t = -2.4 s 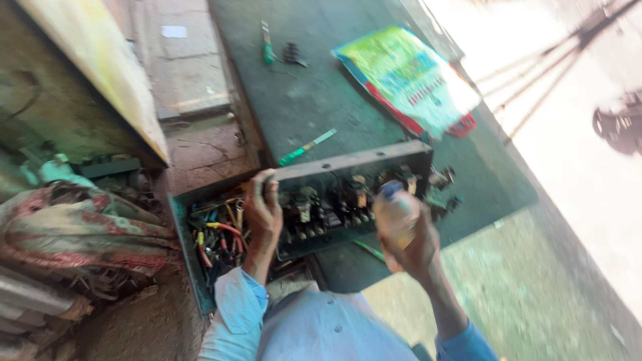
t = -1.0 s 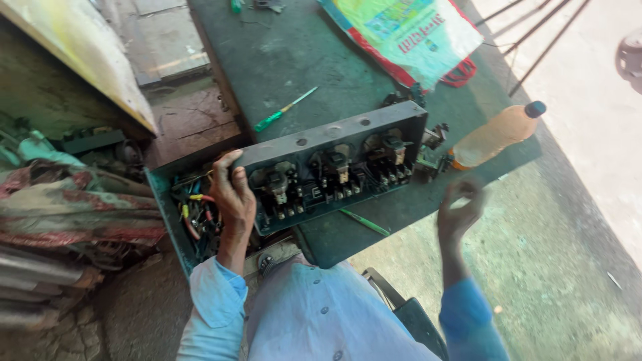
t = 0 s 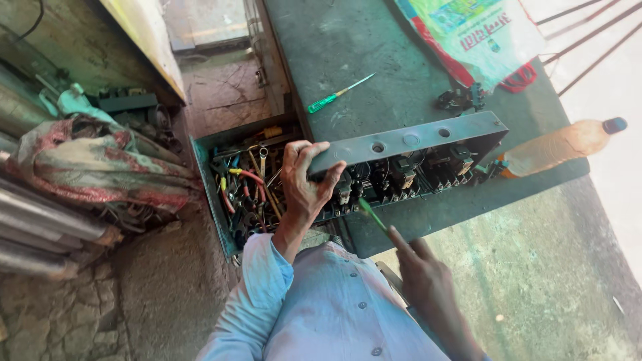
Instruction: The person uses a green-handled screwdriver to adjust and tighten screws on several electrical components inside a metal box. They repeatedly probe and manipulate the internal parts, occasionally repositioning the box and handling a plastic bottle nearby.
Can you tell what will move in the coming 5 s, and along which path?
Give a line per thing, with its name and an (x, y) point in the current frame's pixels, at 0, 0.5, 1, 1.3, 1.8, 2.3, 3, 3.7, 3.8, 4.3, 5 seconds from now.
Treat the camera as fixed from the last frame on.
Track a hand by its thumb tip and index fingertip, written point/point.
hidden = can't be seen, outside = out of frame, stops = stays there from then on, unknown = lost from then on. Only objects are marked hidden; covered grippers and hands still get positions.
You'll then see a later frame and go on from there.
grey metal electrical box: (401, 165) (405, 168) (412, 174) (417, 174) (412, 166) (413, 165) (413, 168) (415, 169) (412, 169) (413, 162) (407, 171)
green brush-like hand tool: (377, 220) (357, 210) (357, 220) (358, 220) (355, 209) (349, 207) (350, 216) (350, 209) (348, 209) (351, 203) (346, 232)
left hand: (347, 164)/(325, 145) (359, 173)/(334, 157) (365, 175)/(343, 158) (367, 176)/(344, 159) (363, 175)/(341, 157) (362, 176)/(341, 158) (363, 178)/(342, 160) (362, 178)/(342, 159) (362, 179)/(340, 160) (360, 176)/(339, 157) (362, 172)/(340, 156)
right hand: (400, 258)/(395, 230) (368, 249)/(366, 214) (376, 254)/(369, 218) (377, 257)/(371, 220) (368, 237)/(366, 212) (368, 250)/(368, 217) (370, 253)/(366, 220) (369, 243)/(366, 212) (372, 252)/(366, 216) (371, 240)/(365, 210) (357, 259)/(348, 225)

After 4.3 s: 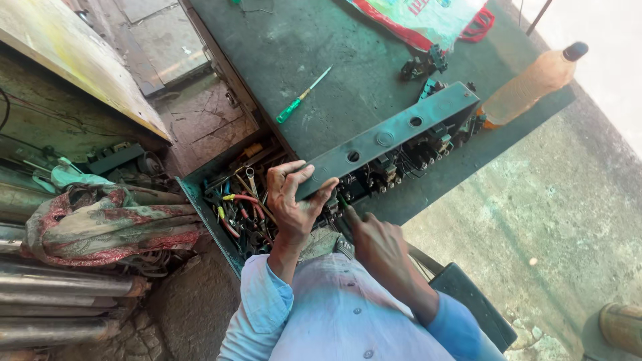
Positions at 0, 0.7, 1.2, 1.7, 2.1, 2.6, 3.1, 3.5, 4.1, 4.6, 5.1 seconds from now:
grey metal electrical box: (382, 158) (378, 168) (379, 165) (380, 162) (380, 166) stops
green brush-like hand tool: (345, 205) (343, 237) (333, 223) (338, 226) (330, 221) (338, 235) (329, 221) (335, 228) (333, 225) (335, 222) (336, 228)
right hand: (367, 240)/(354, 212) (357, 261)/(342, 230) (345, 247)/(336, 230) (355, 258)/(345, 229) (350, 254)/(337, 224) (356, 255)/(339, 224) (349, 254)/(341, 228) (355, 258)/(344, 227) (348, 257)/(344, 230) (351, 255)/(339, 228) (353, 258)/(339, 225)

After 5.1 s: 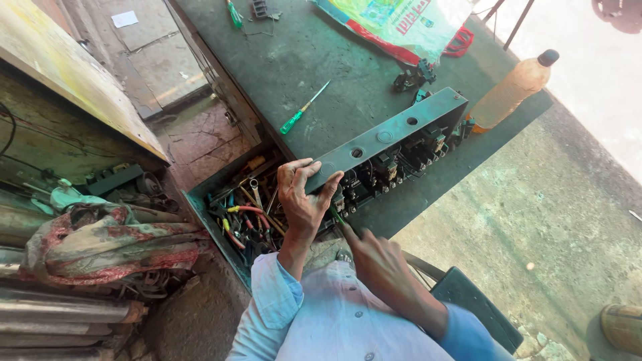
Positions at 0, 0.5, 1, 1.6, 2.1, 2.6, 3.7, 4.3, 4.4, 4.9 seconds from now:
green brush-like hand tool: (341, 222) (338, 216) (347, 216) (353, 230) (342, 209) (351, 224) (352, 225) (348, 216) (353, 226) (342, 209)
right hand: (359, 250)/(344, 219) (355, 244)/(344, 218) (362, 241)/(354, 223) (373, 251)/(358, 220) (362, 238)/(351, 217) (368, 246)/(355, 221) (361, 241)/(350, 222) (369, 244)/(357, 220) (368, 245)/(356, 218) (359, 243)/(349, 221)

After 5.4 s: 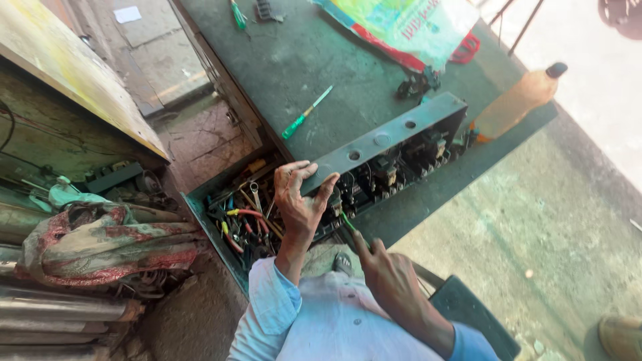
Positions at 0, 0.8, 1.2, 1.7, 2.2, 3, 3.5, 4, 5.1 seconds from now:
green brush-like hand tool: (350, 226) (348, 214) (346, 216) (344, 213) (347, 206) (379, 215) (362, 200) (370, 199) (368, 205)
right hand: (370, 249)/(355, 221) (369, 239)/(360, 216) (367, 240)/(354, 215) (363, 239)/(351, 213) (368, 234)/(357, 210) (387, 234)/(378, 213) (384, 231)/(374, 210) (386, 236)/(376, 218) (387, 215)/(376, 202)

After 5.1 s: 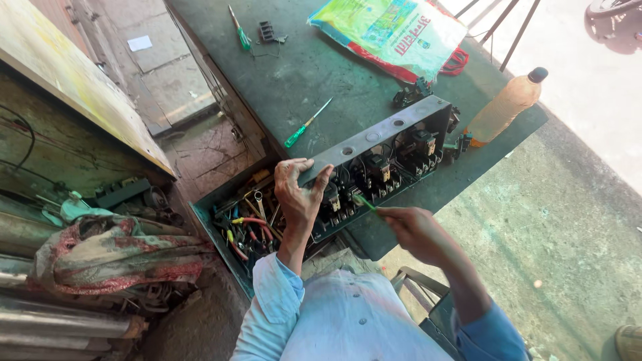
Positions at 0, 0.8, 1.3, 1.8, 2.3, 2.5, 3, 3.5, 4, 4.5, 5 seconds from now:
green brush-like hand tool: (368, 205) (360, 199) (373, 211) (353, 205) (353, 208) (354, 210) (351, 206) (370, 198) (366, 199) (362, 200) (365, 204)
right hand: (387, 212)/(376, 202) (379, 215)/(366, 206) (395, 226)/(381, 213) (369, 227)/(364, 213) (369, 225)/(357, 201) (368, 225)/(358, 207) (378, 235)/(369, 213) (378, 231)/(370, 211) (385, 209)/(370, 203) (374, 212)/(362, 205) (381, 217)/(367, 207)

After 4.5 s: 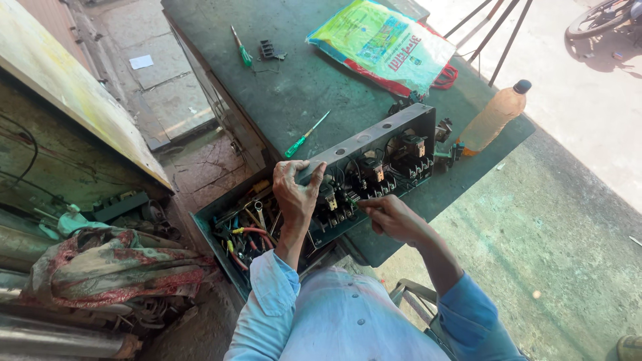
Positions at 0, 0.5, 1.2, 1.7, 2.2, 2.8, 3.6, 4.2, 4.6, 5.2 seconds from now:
grey metal electrical box: (365, 175) (369, 176) (371, 178) (369, 174) (372, 173) stops
green brush-like hand tool: (358, 203) (362, 206) (335, 199) (343, 200) (346, 197) (336, 205) (344, 212) stops
left hand: (326, 166)/(307, 167) (327, 166)/(308, 168) (309, 169)/(311, 170) (302, 177)/(309, 173) (306, 179)/(312, 176) stops
right hand: (371, 214)/(358, 208) (377, 219)/(363, 210) (364, 220)/(350, 205) (361, 209)/(346, 196) (369, 214)/(352, 201) (366, 239)/(349, 213) (363, 236)/(349, 210) (369, 234)/(348, 212) (367, 230)/(348, 208) (363, 235)/(346, 213)

